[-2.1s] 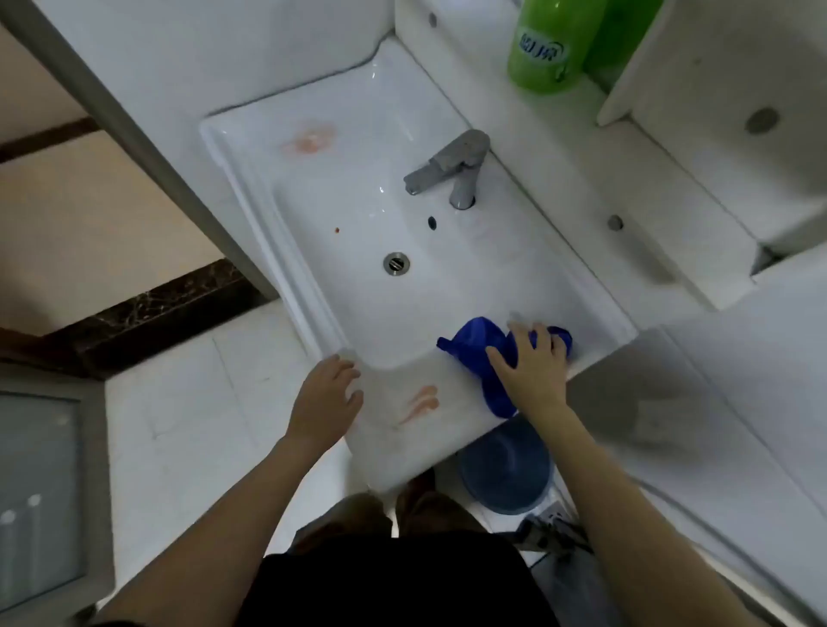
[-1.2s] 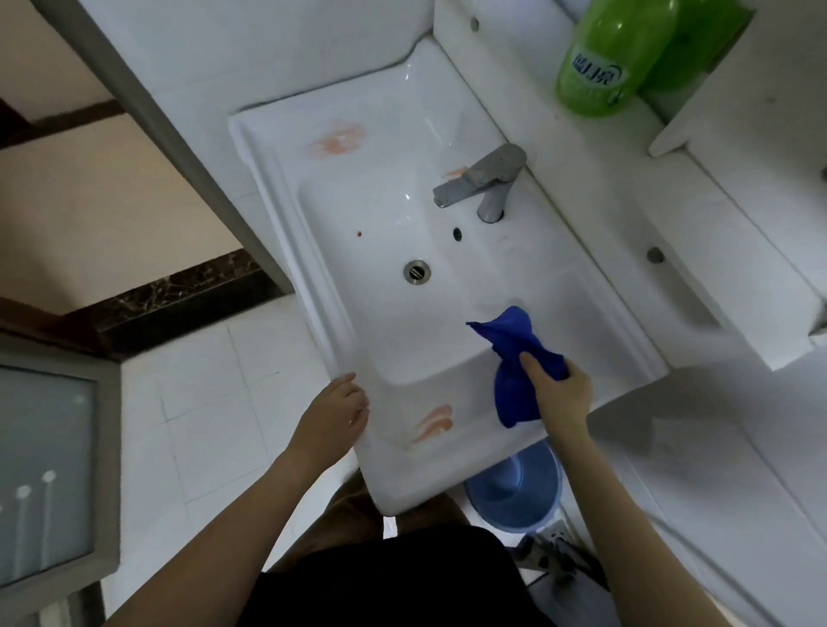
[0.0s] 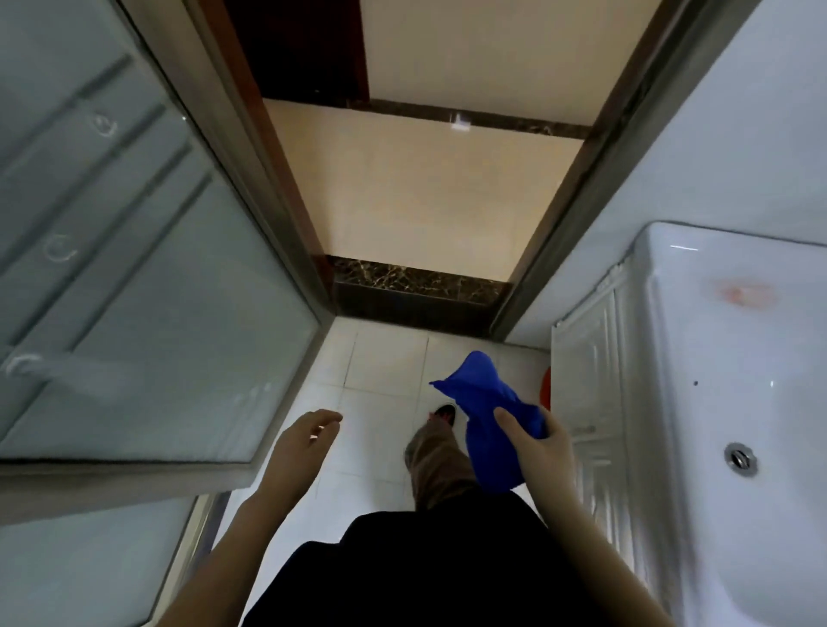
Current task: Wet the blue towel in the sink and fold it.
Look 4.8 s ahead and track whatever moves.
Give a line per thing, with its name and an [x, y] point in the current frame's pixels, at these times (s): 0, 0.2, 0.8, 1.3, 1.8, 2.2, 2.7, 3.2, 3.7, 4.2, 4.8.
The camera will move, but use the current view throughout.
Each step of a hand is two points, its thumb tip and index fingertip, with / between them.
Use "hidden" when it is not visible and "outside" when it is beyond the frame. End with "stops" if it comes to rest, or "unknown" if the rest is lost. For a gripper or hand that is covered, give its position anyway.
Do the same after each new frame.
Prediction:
blue towel: [491, 414] [484, 337] [540, 250] [571, 308] [731, 431] outside [756, 483] [758, 486] [757, 482] [721, 473] [753, 462]
left hand: [335, 424]/[346, 420] [349, 359]/[358, 355] [449, 205]/[454, 211] [550, 227]/[548, 235] [669, 323]/[675, 326] [790, 369]/[787, 380] [757, 464]/[777, 470] [761, 465]/[761, 466] [746, 435]/[753, 436] [723, 442]/[723, 442] [774, 414]/[759, 405]
right hand: [498, 408]/[506, 405] [490, 330]/[498, 329] [547, 246]/[550, 251] [580, 313]/[578, 319] [747, 441]/[743, 450] outside [734, 477]/[751, 489] [784, 509]/[796, 507] [787, 540]/[786, 559] [748, 491]/[738, 507] [794, 532]/[783, 537]

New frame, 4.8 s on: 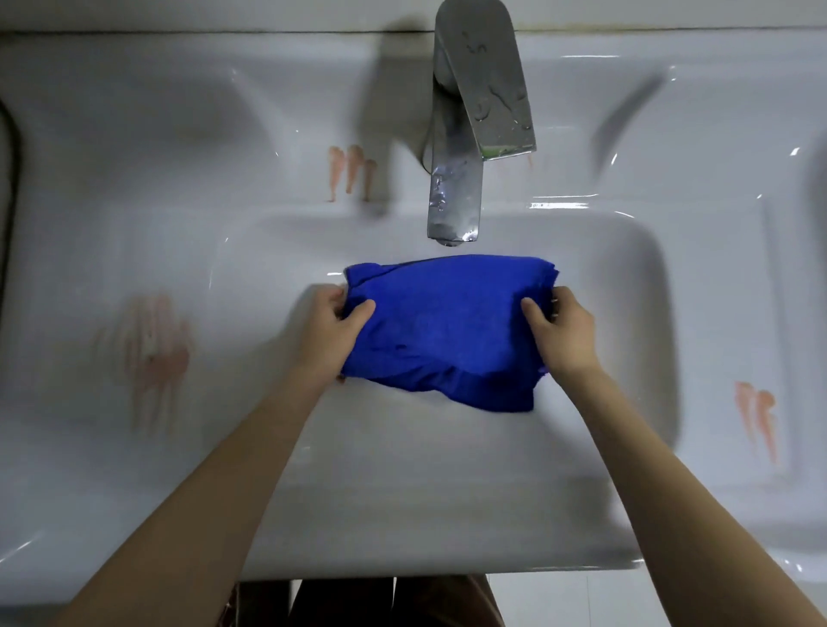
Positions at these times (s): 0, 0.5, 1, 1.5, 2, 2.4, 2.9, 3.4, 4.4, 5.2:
blue towel: [448, 330] [449, 332] [447, 346] [448, 348] [441, 382] [443, 348] [437, 324] [447, 326] [501, 318] [486, 321]
left hand: [374, 296]/[361, 304] [360, 311]/[354, 298] [368, 285]/[372, 269] [373, 291]/[375, 294] [377, 356]/[375, 335] [364, 318]/[360, 323] [360, 308]/[335, 303] [360, 308]/[351, 312] [527, 313]/[523, 302] [359, 315]/[362, 299]
right hand: [530, 296]/[535, 305] [551, 318]/[544, 324] [538, 280]/[527, 268] [518, 296]/[518, 303] [506, 348]/[507, 329] [521, 324]/[524, 333] [509, 321]/[514, 290] [526, 332]/[526, 318] [531, 338]/[552, 294] [488, 311]/[525, 319]

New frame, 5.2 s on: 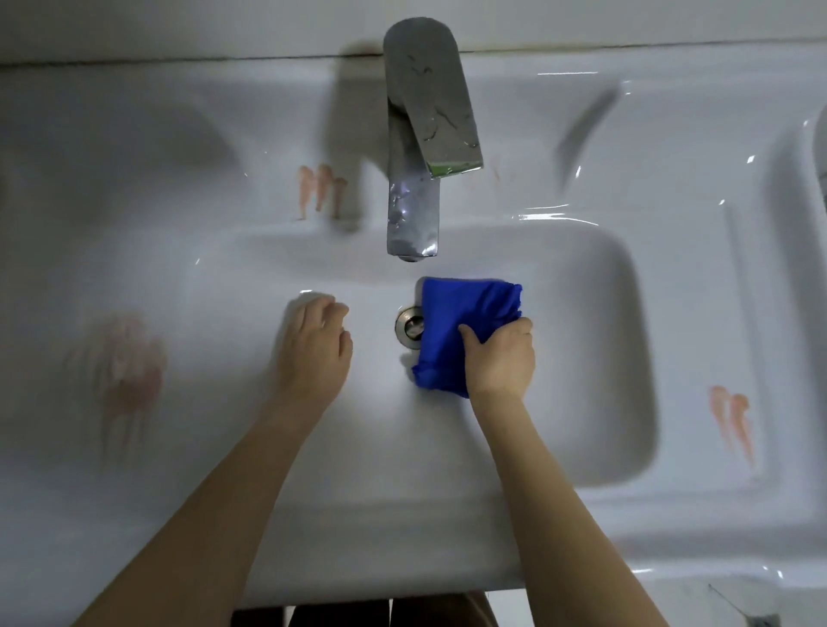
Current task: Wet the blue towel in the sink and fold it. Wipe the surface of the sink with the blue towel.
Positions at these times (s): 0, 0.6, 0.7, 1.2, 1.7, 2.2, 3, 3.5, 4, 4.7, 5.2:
blue towel: [465, 332] [425, 346] [382, 350] [109, 264] [139, 277] [159, 252] [129, 405] [139, 431] [123, 329] [133, 402] [145, 458]
left hand: [336, 331]/[340, 315] [250, 365]/[266, 350] [185, 396]/[205, 379] [42, 587]/[60, 565] [54, 584]/[73, 558] [47, 578]/[69, 553] [42, 610]/[49, 582] [38, 622]/[45, 594] outside/[49, 597] [40, 626]/[44, 598] [23, 612]/[40, 595]
right hand: [466, 323]/[504, 329] [414, 324]/[435, 300] [371, 329]/[392, 305] [71, 247]/[85, 207] [75, 276]/[102, 234] [109, 262]/[123, 221] [97, 419]/[90, 375] [95, 437]/[109, 388] [57, 327]/[85, 289] [88, 416]/[103, 367] [126, 487]/[94, 449]

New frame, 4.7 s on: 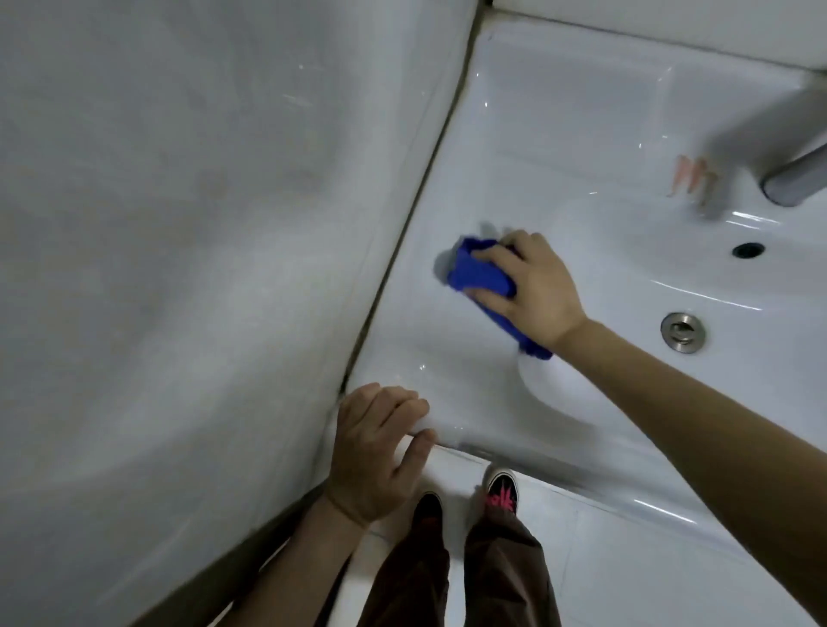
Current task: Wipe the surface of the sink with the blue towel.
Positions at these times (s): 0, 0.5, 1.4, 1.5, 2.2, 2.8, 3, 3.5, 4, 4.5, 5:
blue towel: [498, 291] [491, 338] [601, 462] [539, 439] [703, 515] [780, 543] [710, 509] outside outside outside outside
left hand: [428, 425]/[427, 406] [423, 408]/[423, 403] [417, 406]/[414, 417] [414, 407]/[412, 417] [416, 413]/[413, 411] [420, 414]/[412, 413] [563, 457]/[554, 452] [609, 469]/[592, 473] stops
right hand: [469, 287]/[478, 256] [467, 355]/[456, 315] [537, 426]/[550, 427] [472, 410]/[494, 413] [649, 452]/[666, 468] [712, 473]/[739, 513] [648, 460]/[675, 492] [786, 505]/[808, 529] outside outside outside

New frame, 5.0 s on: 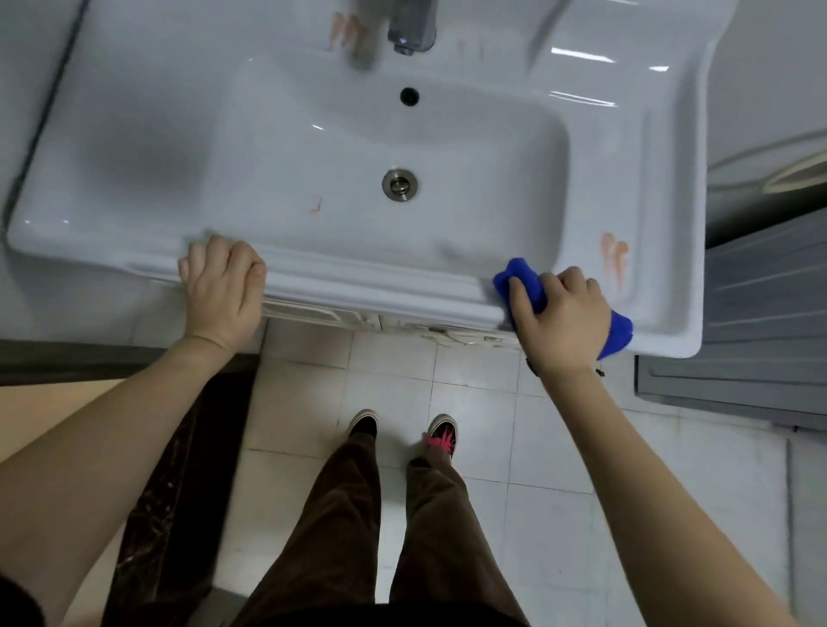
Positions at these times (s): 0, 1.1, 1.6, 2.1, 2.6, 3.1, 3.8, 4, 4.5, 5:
blue towel: [560, 314] [594, 319] [642, 342] [676, 317] [684, 311] [688, 306] [686, 292] [689, 212] [695, 172] [680, 229]
left hand: [255, 267]/[251, 274] [493, 305]/[476, 298] [514, 316]/[490, 311] [516, 302]/[500, 311] [508, 296]/[497, 310] [513, 298]/[499, 313] [512, 298]/[501, 313] [508, 295]/[502, 310] [504, 297]/[500, 309] [599, 308]/[588, 325]
right hand: [523, 279]/[540, 306] [556, 285]/[568, 307] [626, 310]/[636, 320] [648, 294]/[658, 281] [659, 291]/[668, 279] [662, 288]/[675, 280] [669, 264]/[699, 254] [677, 186]/[698, 179] [674, 149]/[705, 141] [659, 210]/[667, 204]

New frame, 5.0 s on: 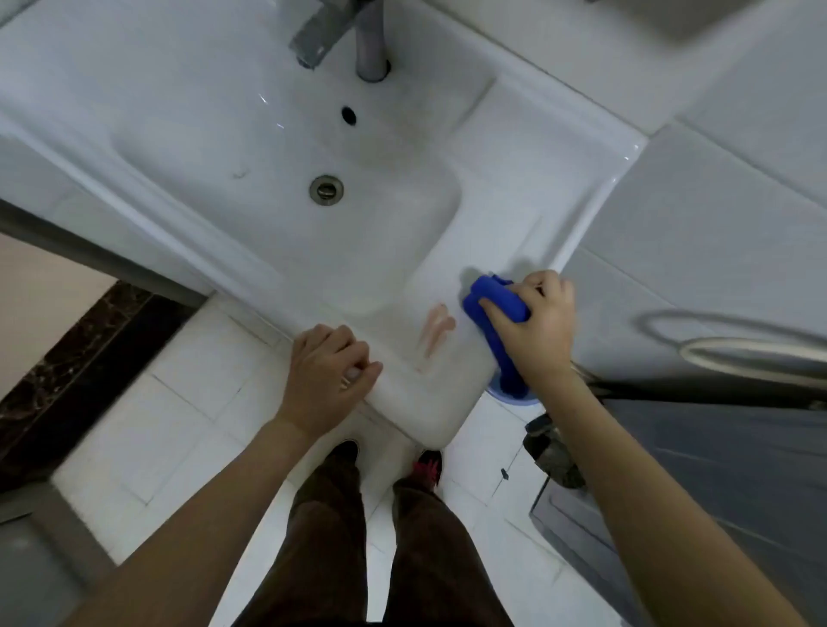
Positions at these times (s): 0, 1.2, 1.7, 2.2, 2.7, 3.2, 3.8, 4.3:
blue towel: [503, 330] [421, 340] [428, 320] [487, 238] [519, 206] [466, 254] [466, 232] [410, 280]
left hand: [374, 361]/[357, 372] [350, 343]/[337, 347] [349, 345]/[335, 347] [346, 344]/[334, 347] [337, 340]/[337, 348] [337, 344]/[337, 346] [338, 341]/[338, 341] [335, 343]/[334, 348]
right hand: [487, 301]/[502, 301] [375, 337]/[390, 316] [385, 307]/[406, 293] [450, 214]/[477, 205] [477, 189]/[502, 170] [427, 246]/[439, 231] [425, 220]/[444, 210] [363, 263]/[387, 261]

